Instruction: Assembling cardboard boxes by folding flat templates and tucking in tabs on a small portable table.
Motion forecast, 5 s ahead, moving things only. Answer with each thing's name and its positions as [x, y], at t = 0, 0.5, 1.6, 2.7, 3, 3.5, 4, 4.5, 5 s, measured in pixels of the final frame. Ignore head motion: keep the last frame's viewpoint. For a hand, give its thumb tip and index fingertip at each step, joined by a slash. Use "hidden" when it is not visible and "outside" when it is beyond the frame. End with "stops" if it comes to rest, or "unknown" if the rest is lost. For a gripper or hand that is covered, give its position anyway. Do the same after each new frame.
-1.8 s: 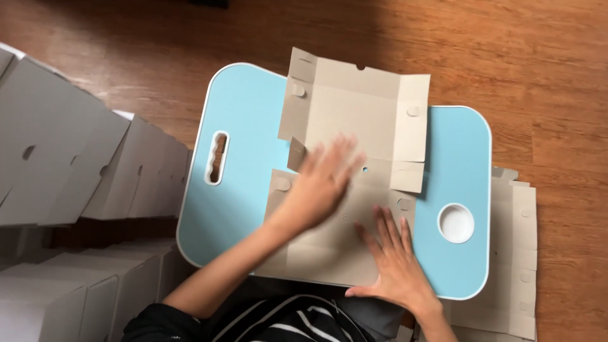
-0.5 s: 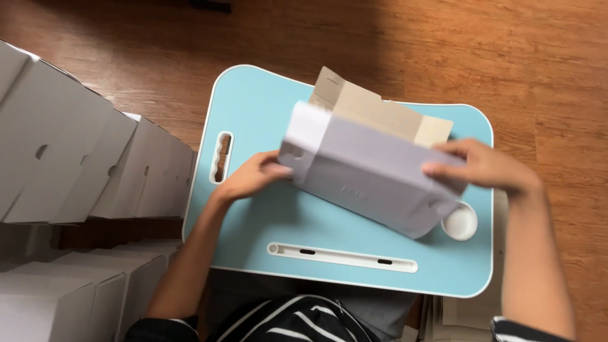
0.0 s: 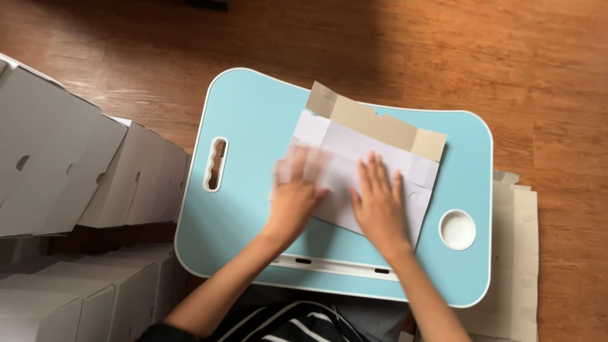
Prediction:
white and tan cardboard box template: [361, 166] [356, 167] [346, 191] [343, 190] [346, 191] [346, 193] [346, 176] [347, 174] [348, 184]
left hand: [323, 191]/[324, 158] [324, 176]/[315, 144] [329, 181]/[335, 117] [352, 197]/[358, 156] [327, 175]/[303, 137] [323, 179]/[320, 146] [307, 111]/[315, 98] [335, 127]/[323, 128] [329, 97]/[323, 130]
right hand: [350, 191]/[357, 161] [379, 187]/[402, 162] [359, 176]/[382, 127] [352, 184]/[361, 155] [376, 183]/[393, 154] [371, 191]/[388, 164] [396, 173]/[413, 153] [372, 158]/[391, 137] [399, 183]/[408, 183]

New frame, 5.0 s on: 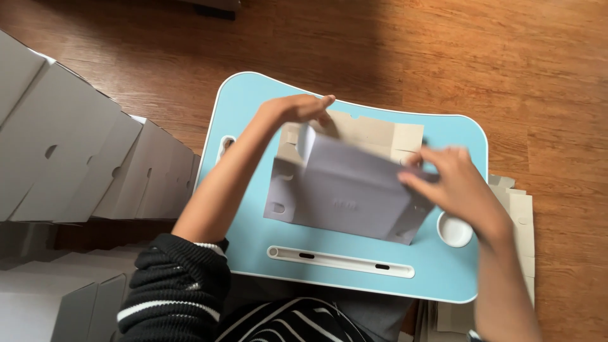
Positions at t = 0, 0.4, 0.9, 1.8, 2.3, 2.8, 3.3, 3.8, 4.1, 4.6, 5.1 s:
white and tan cardboard box template: [351, 179] [340, 225] [336, 213] [347, 189] [344, 188] stops
left hand: [334, 97]/[327, 129] [330, 142]/[334, 122] [383, 223]/[386, 177] [416, 125]/[397, 121] [404, 127]/[399, 125] [395, 132]/[394, 125] [394, 130]/[390, 126] [395, 133]/[394, 126] [395, 139]/[401, 126] [376, 127]/[383, 128] [295, 107]/[273, 88]
right hand: [400, 176]/[408, 176] outside/[374, 317] [414, 140]/[424, 131] [404, 135]/[410, 139] [417, 128]/[415, 133] [405, 125]/[407, 135] [403, 124]/[407, 134] [410, 116]/[407, 127] [414, 114]/[400, 123] [397, 129]/[404, 136] [379, 100]/[398, 71]

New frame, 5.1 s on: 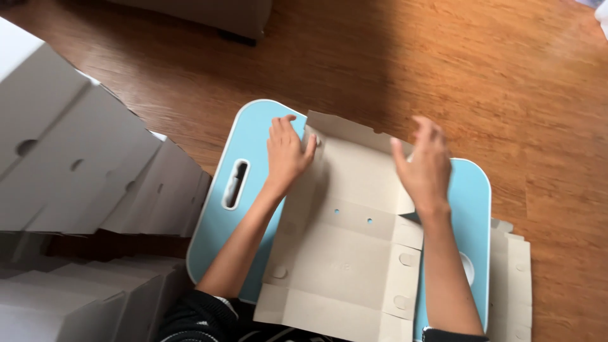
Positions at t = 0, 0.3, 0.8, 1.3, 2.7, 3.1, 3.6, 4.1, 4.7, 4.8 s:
white and tan cardboard box template: [350, 222] [349, 222] [350, 224] [348, 223] [356, 240] [353, 240] [357, 240] [359, 240] stops
left hand: [313, 139]/[294, 119] [313, 144]/[305, 141] [310, 145]/[305, 148] [309, 138]/[305, 147] [329, 161]/[324, 166] [330, 156]/[325, 162] [328, 157]/[322, 163] [326, 160]/[324, 163] [325, 163]/[319, 166] [323, 162]/[318, 166]
right hand: [397, 142]/[417, 118] [328, 134]/[323, 100] [339, 120]/[335, 117] [340, 137]/[336, 142] [333, 176]/[335, 139] [329, 167]/[349, 136] [338, 154]/[339, 151] [337, 154]/[336, 151] [334, 155]/[331, 154] [339, 154]/[333, 156]

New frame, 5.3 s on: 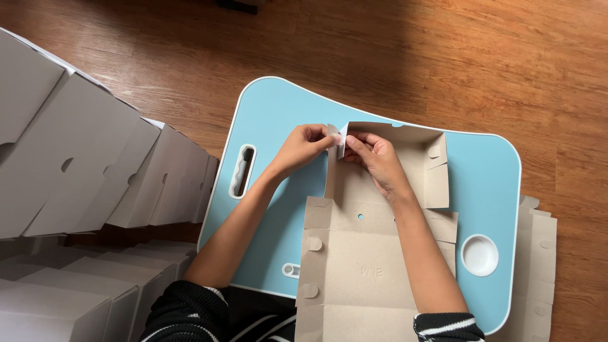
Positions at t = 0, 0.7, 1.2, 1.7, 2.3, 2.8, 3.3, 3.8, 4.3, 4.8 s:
white and tan cardboard box template: [378, 228] [379, 227] [373, 227] [370, 228] [367, 225] [372, 224] [390, 214] [388, 207] stops
left hand: [333, 143]/[328, 149] [339, 142]/[333, 150] [358, 133]/[338, 143] [346, 142]/[344, 129] [391, 257]/[393, 241] [401, 238]/[401, 232] [451, 228]/[427, 224] [428, 219]/[420, 221] [416, 244]/[412, 238] [413, 245]/[414, 240]
right hand: [347, 137]/[344, 135] [341, 142]/[343, 134] [353, 140]/[349, 142] [349, 148]/[348, 136] [447, 242]/[443, 240] [427, 250]/[431, 254] [418, 235]/[423, 235] [431, 272]/[435, 267] [434, 250]/[427, 256] [430, 245]/[426, 253]

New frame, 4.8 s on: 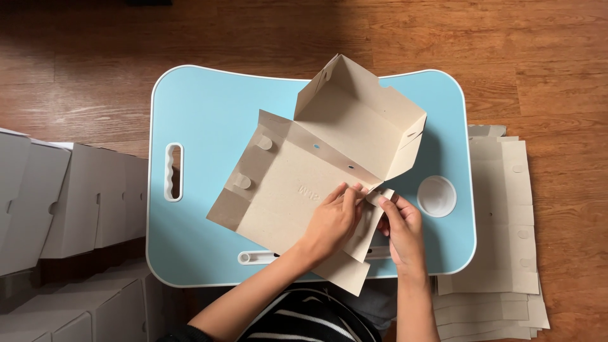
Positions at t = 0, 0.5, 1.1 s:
left hand: [361, 202]/[360, 197] [362, 204]/[361, 196] [371, 296]/[348, 256]

